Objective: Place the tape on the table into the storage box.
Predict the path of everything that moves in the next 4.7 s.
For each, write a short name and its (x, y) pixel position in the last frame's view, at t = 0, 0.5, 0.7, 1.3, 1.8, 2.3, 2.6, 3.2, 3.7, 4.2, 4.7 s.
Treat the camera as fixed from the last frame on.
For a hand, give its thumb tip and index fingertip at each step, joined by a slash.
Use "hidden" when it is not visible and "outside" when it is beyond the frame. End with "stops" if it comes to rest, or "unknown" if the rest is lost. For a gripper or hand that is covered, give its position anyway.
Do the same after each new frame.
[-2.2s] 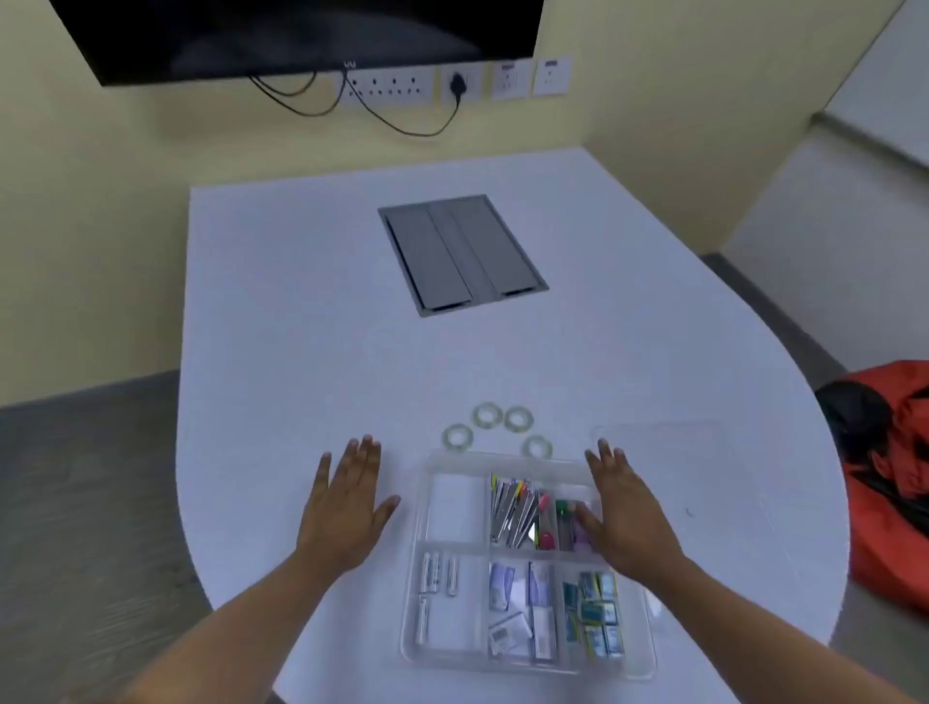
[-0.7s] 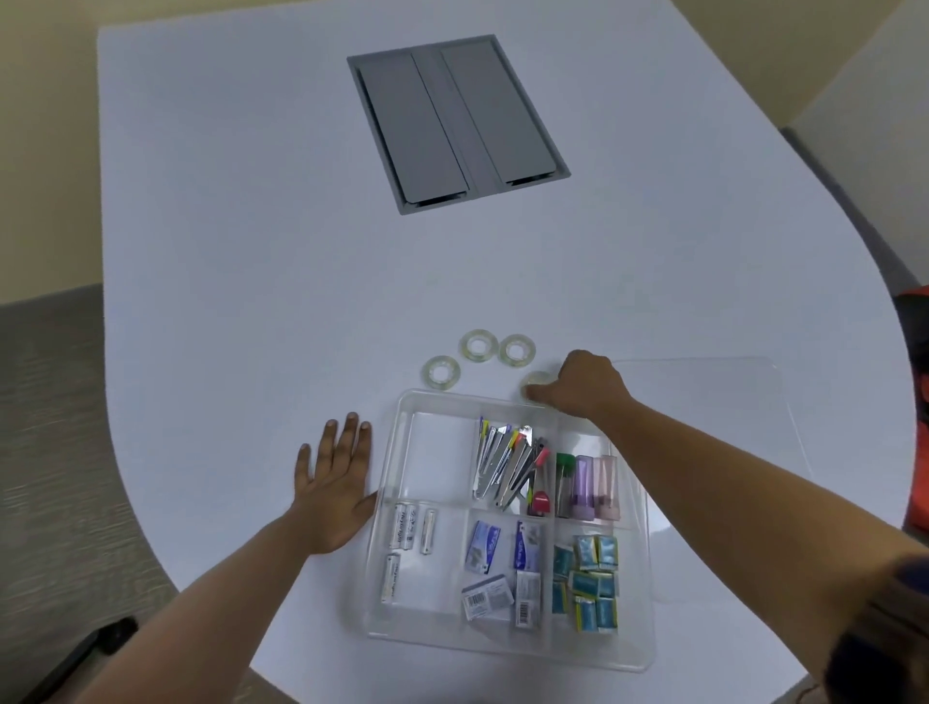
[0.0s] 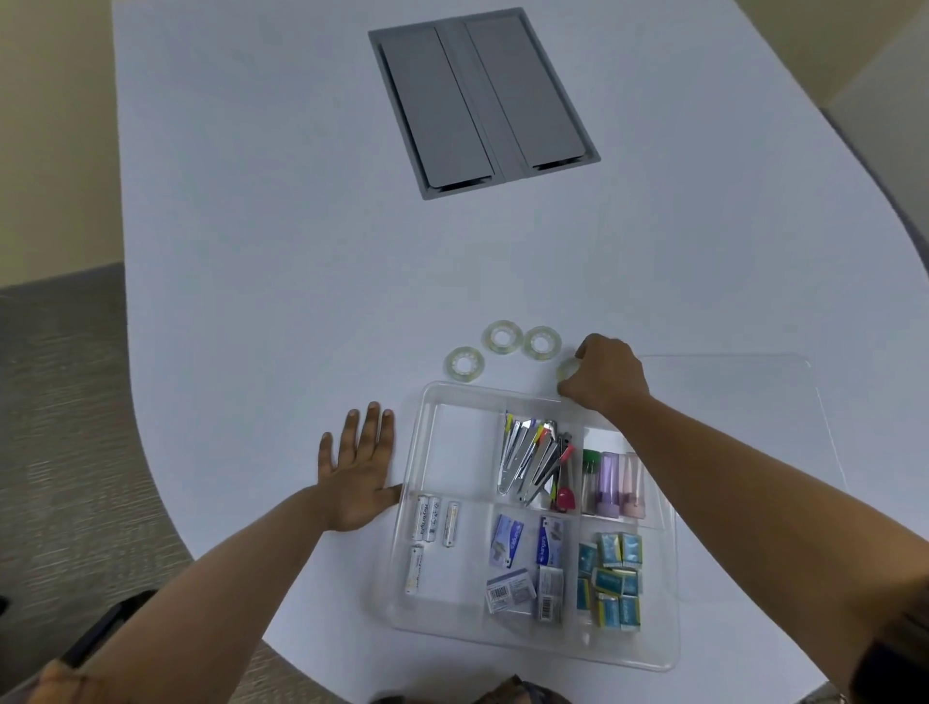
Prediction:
clear tape roll: (570, 373) (471, 462) (469, 467) (470, 477) stops
clear tape roll: (541, 343) (541, 343) (541, 343) (542, 342) (540, 335) (474, 445) stops
clear tape roll: (464, 363) (464, 363) (464, 363) (464, 363) (464, 363) (464, 363) (464, 363) (464, 363) (469, 359) (440, 411) (440, 457)
left hand: (410, 486)/(383, 413) (408, 481)/(379, 415) (410, 479)/(380, 415) (407, 479)/(381, 414) (407, 477)/(380, 413) (407, 479)/(383, 415) (407, 478)/(380, 414) (417, 389)/(405, 369) (481, 371)/(453, 348) (462, 426)/(440, 384) (466, 441)/(446, 406)
right hand: (562, 388)/(581, 363) (470, 477)/(466, 438) (477, 474)/(473, 445) (535, 357)/(548, 326) (527, 351)/(544, 323) (471, 463)/(465, 407) (475, 466)/(472, 422) (537, 448)/(564, 389) (543, 447)/(561, 389) stops

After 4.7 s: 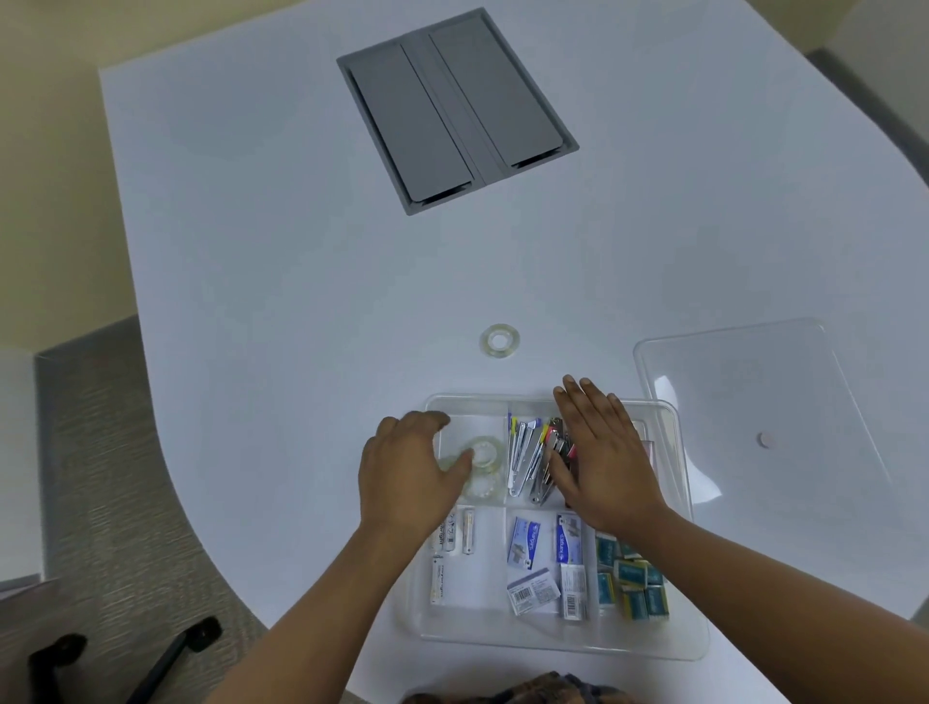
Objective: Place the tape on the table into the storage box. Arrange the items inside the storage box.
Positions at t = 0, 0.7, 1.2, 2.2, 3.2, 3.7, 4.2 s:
clear tape roll: (499, 340) (502, 340) (511, 366) (467, 450) (457, 437) (457, 437) hidden
left hand: (469, 450)/(446, 418) (505, 357)/(493, 310) (506, 353)/(492, 319) (475, 469)/(463, 426) (395, 490)/(356, 443) (398, 486)/(357, 445) (403, 490)/(353, 446)
right hand: (552, 446)/(560, 387) (551, 446)/(560, 388) (551, 447)/(560, 387) (551, 446)/(561, 390) (492, 466)/(468, 430) (489, 458)/(482, 443) (497, 458)/(492, 456)

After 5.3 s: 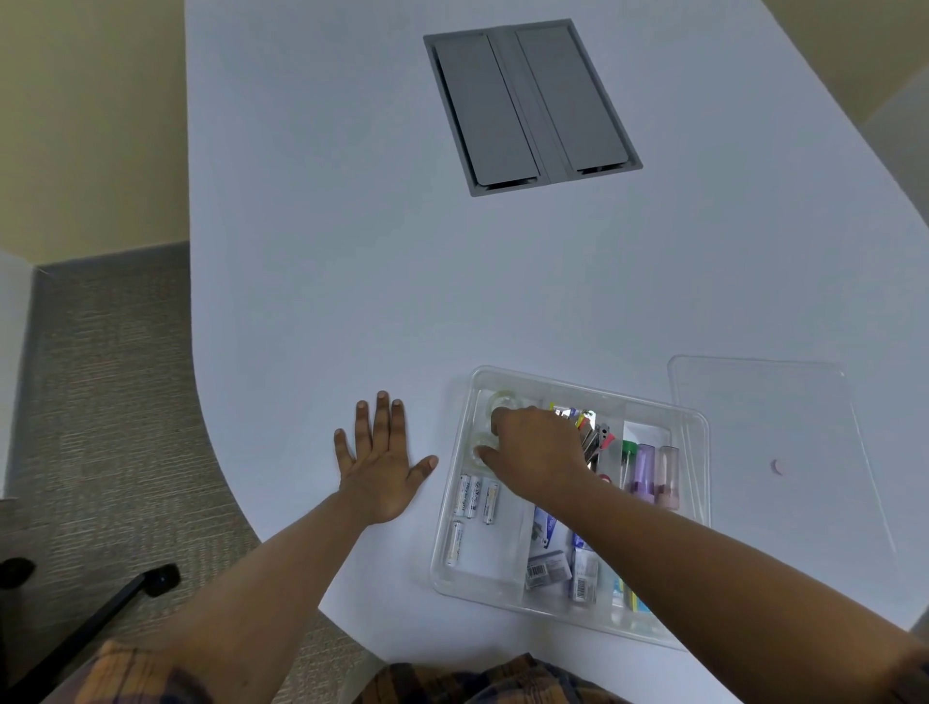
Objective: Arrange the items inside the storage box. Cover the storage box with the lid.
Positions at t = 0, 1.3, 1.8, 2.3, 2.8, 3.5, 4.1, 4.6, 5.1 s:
clear tape roll: (483, 450) (510, 457) (504, 456) (510, 449) stops
clear plastic lid with red dot: (778, 467) (778, 467) (778, 467) (778, 467) (778, 467) (794, 451) (783, 350) (726, 323) (640, 362)
left hand: (433, 454)/(391, 402) (432, 453)/(390, 403) (433, 453)/(390, 403) (431, 452)/(389, 402) (496, 418)/(474, 374) (690, 478)/(667, 415) (703, 412)/(679, 344) (621, 281)/(583, 217) (505, 334)/(525, 334)
right hand: (476, 439)/(496, 425) (528, 444)/(524, 434) (516, 452)/(511, 429) (522, 448)/(519, 427) (705, 477)/(707, 472) (731, 563)/(730, 556) outside outside (819, 421)/(860, 365)

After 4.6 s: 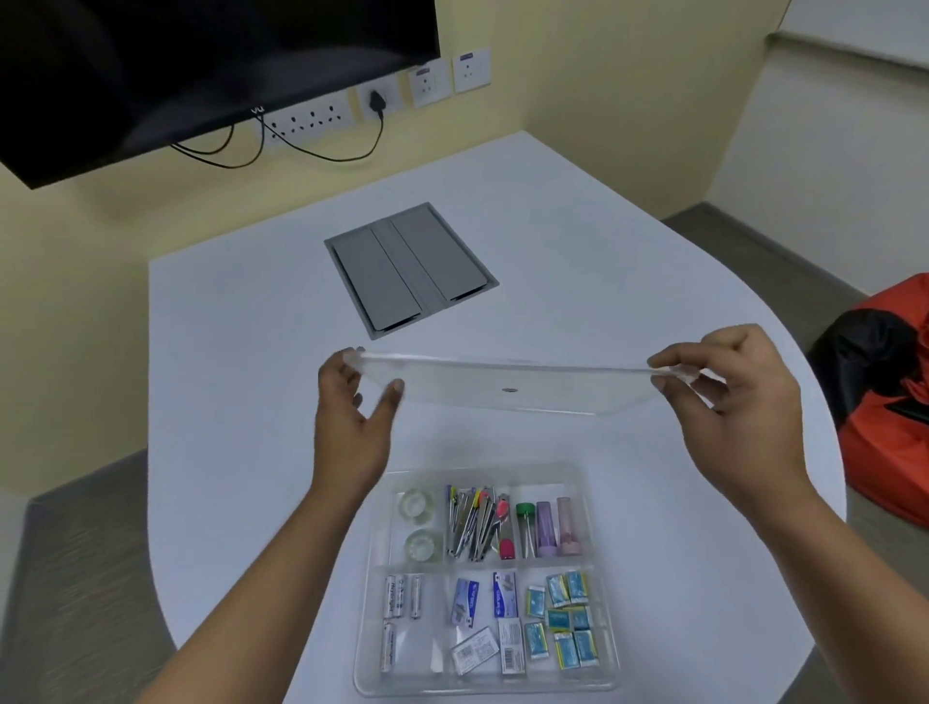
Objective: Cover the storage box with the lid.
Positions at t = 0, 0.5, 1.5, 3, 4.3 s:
clear plastic lid with red dot: (509, 386) (484, 431) (489, 563) (479, 535) (484, 544)
clear compartment storage box: (483, 578) (483, 578) (483, 578) (483, 578) (486, 556)
left hand: (398, 381)/(364, 349) (347, 439)/(365, 434) (393, 571)/(360, 514) (374, 628)/(379, 474) (381, 449)/(385, 482)
right hand: (657, 376)/(652, 355) (596, 438)/(611, 389) (568, 579)/(603, 541) (580, 622)/(563, 471) (573, 446)/(584, 480)

